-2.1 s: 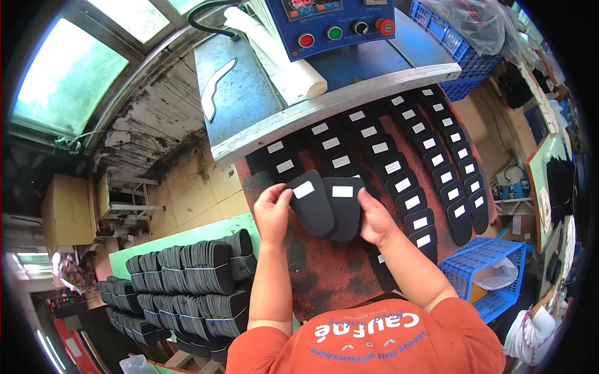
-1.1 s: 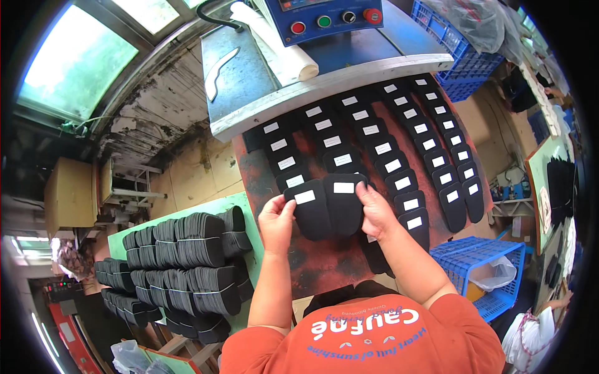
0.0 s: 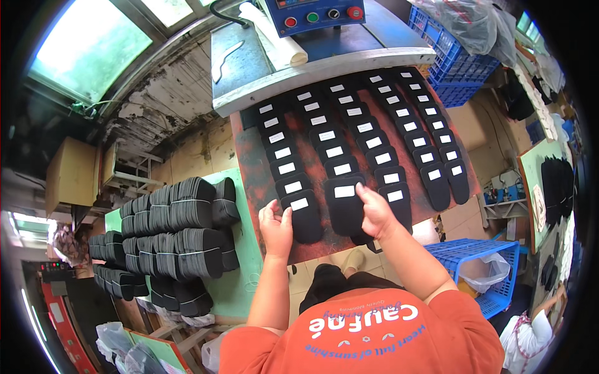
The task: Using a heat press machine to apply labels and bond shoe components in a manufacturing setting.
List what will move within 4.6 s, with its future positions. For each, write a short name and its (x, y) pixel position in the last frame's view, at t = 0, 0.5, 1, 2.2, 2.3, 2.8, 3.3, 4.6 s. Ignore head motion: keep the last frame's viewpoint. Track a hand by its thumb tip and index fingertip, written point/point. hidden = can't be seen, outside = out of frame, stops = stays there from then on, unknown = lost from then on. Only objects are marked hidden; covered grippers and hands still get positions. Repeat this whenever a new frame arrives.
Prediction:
red sliding press tray: (351, 159) (351, 159) (343, 149) hidden hidden hidden hidden hidden
black labelled shoe piece: (302, 216) (318, 251) (364, 55) stops
black labelled shoe piece: (346, 206) (355, 217) stops
bundle of black shoe pieces: (194, 297) (194, 297) (194, 297) (187, 302) (185, 309) (270, 313) (285, 270) (225, 304)
left hand: (289, 209)/(280, 201) (293, 222)/(286, 214) (293, 247)/(283, 239) (200, 314)/(189, 318) (198, 322)/(189, 325) (270, 294)/(266, 287) (309, 255)/(303, 255) (207, 292)/(200, 290)
right hand: (356, 185)/(341, 187) (385, 245)/(375, 254) (384, 208)/(377, 215) (347, 100)/(344, 104) (346, 99)/(342, 104) (304, 291)/(245, 288) (291, 244)/(282, 209) (241, 289)/(259, 268)

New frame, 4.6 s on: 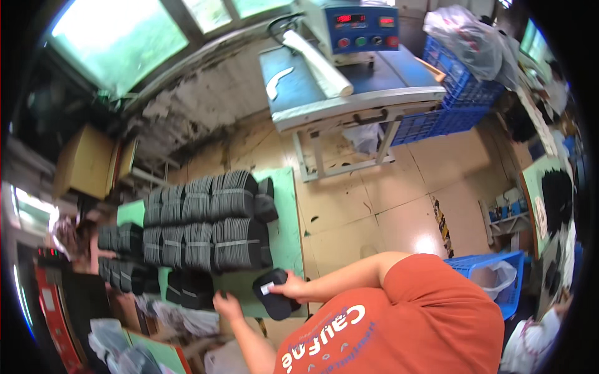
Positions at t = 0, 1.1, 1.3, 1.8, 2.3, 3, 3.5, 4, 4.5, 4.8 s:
red sliding press tray: hidden (353, 127) (358, 138) (378, 157) (374, 173) stops
stack of labelled black shoe pieces: hidden hidden hidden (397, 173) (414, 208) (386, 218) (364, 174) (387, 201) (374, 193) (348, 186)
left hand: (226, 294)/(219, 291) (243, 303)/(237, 302) (318, 220)/(317, 218) (390, 138)/(384, 140) (416, 180)/(407, 177) (344, 126)/(329, 122) (341, 147)/(344, 152) (325, 175)/(327, 179) (356, 198)/(355, 185) (317, 163)/(324, 156)
right hand: (268, 290)/(285, 272) (382, 139)/(371, 139) (398, 165)/(378, 171) (423, 198)/(401, 205) (423, 229)/(411, 228) (389, 230)/(398, 215) (375, 189)/(376, 171) (402, 203)/(385, 194) (388, 208)/(381, 185) (363, 216)/(355, 173)

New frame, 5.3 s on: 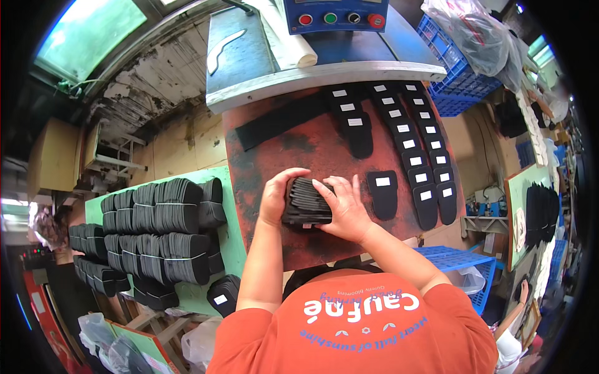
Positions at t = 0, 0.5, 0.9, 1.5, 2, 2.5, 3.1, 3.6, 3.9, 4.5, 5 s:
stack of labelled black shoe pieces: (307, 201) (314, 210) (324, 199) (259, 250) (403, 244) (441, 279) hidden hidden hidden hidden hidden
stack of labelled black shoe pieces: hidden hidden hidden hidden hidden hidden (364, 118) (354, 137) (369, 147) (410, 195) (414, 194)
left hand: (280, 180)/(302, 171) (289, 209)/(277, 189) (195, 299)/(193, 299) (228, 240)/(227, 234) (371, 274)/(389, 267) (427, 276)/(434, 272) (373, 147)/(369, 145) (324, 119)/(326, 120) (326, 122)/(337, 128) (366, 100)/(349, 93) (367, 99)/(356, 93)
right hand: (319, 229)/(314, 185) (329, 226)/(318, 182) (333, 218)/(317, 171) (292, 255)/(258, 244) (390, 260)/(404, 210) (447, 276)/(441, 272) (460, 264)/(462, 263) (351, 173)/(370, 146) (367, 168)/(374, 144) (404, 215)/(412, 202) (406, 213)/(415, 200)

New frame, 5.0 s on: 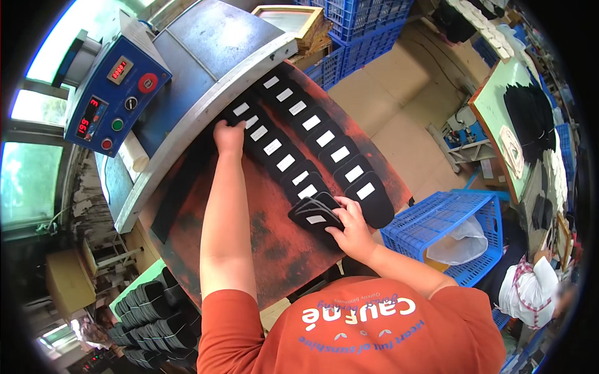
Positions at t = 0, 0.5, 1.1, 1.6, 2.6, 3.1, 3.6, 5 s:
stack of labelled black shoe pieces: (318, 216) (318, 190) (328, 167) (298, 208) (301, 198) (311, 211) (266, 243) (411, 280)
left hand: (243, 122)/(232, 121) (263, 148)/(274, 149) (282, 156)/(287, 147) (247, 192)/(266, 179) (286, 207)/(277, 165) (311, 217)/(281, 179) (210, 344)/(208, 344) (353, 292)/(357, 286)
right hand: (329, 230)/(333, 213) (332, 221)/(337, 179) (348, 198)/(342, 162) (335, 226)/(313, 186) (321, 216)/(303, 165) (331, 217)/(305, 174) (280, 255)/(259, 234) (406, 287)/(407, 248)

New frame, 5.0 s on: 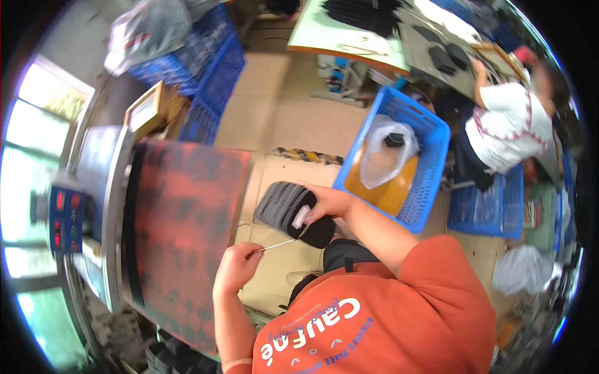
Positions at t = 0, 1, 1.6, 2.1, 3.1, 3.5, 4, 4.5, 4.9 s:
bundle of black shoe pieces: outside outside outside outside (214, 368) (178, 302) (165, 224) (188, 157) (192, 160)
stack of labelled black shoe pieces: (295, 213) (377, 166) hidden hidden hidden hidden hidden hidden hidden
left hand: (267, 260)/(268, 254) (247, 270)/(244, 268) unknown
right hand: (306, 224)/(285, 192) (383, 137)/(386, 138) (198, 228)/(189, 219) (198, 212)/(190, 206) (220, 345)/(205, 337) (176, 301)/(174, 293) (164, 221)/(162, 217) (191, 148)/(185, 155) (196, 149)/(187, 157)

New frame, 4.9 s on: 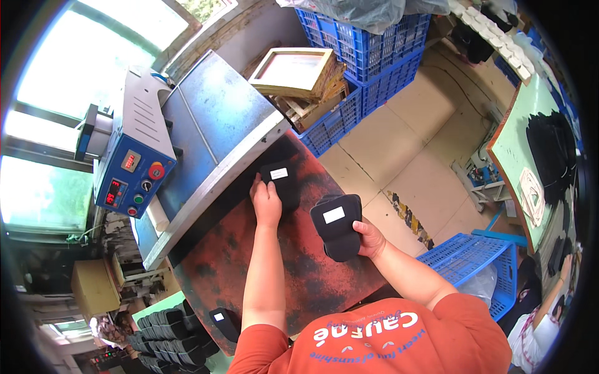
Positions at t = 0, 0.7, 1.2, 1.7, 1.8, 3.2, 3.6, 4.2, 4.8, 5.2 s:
bundle of black shoe pieces: (338, 225) (341, 206) (339, 210) (346, 213) (342, 218) (349, 225) (365, 231) (357, 246) (363, 240) (389, 242)
black labelled shoe piece: (282, 184) (267, 169) stops
black labelled shoe piece: hidden (317, 212) (276, 183) stops
black labelled shoe piece: hidden hidden (314, 218) (284, 206) stops
black labelled shoe piece: hidden hidden hidden hidden (331, 220) (295, 214) stops
black labelled shoe piece: hidden hidden hidden hidden hidden (325, 220) (310, 222) stops
black labelled shoe piece: hidden hidden hidden hidden hidden (339, 255) (319, 249) (323, 245) stops
black labelled shoe piece: hidden hidden hidden hidden hidden hidden hidden (354, 251) (334, 250) (334, 250)
black labelled shoe piece: hidden hidden hidden hidden hidden hidden hidden hidden (361, 265) (351, 272)
left hand: (268, 184)/(266, 181) (292, 198)/(292, 195) (305, 209)/(301, 202) (273, 197)/(272, 196) (278, 199)/(267, 197) (320, 238)/(312, 232) (303, 235)/(296, 229) (322, 243)/(312, 235) (338, 257)/(331, 252) (331, 265)/(329, 266)
right hand: (354, 225)/(332, 212) (342, 205)/(338, 193) (337, 211)/(333, 199) (356, 210)/(347, 201) (350, 214)/(345, 203) (360, 228)/(353, 218) (376, 219)/(362, 214) (372, 229)/(355, 227) (372, 240)/(360, 237) (400, 226)/(388, 224)

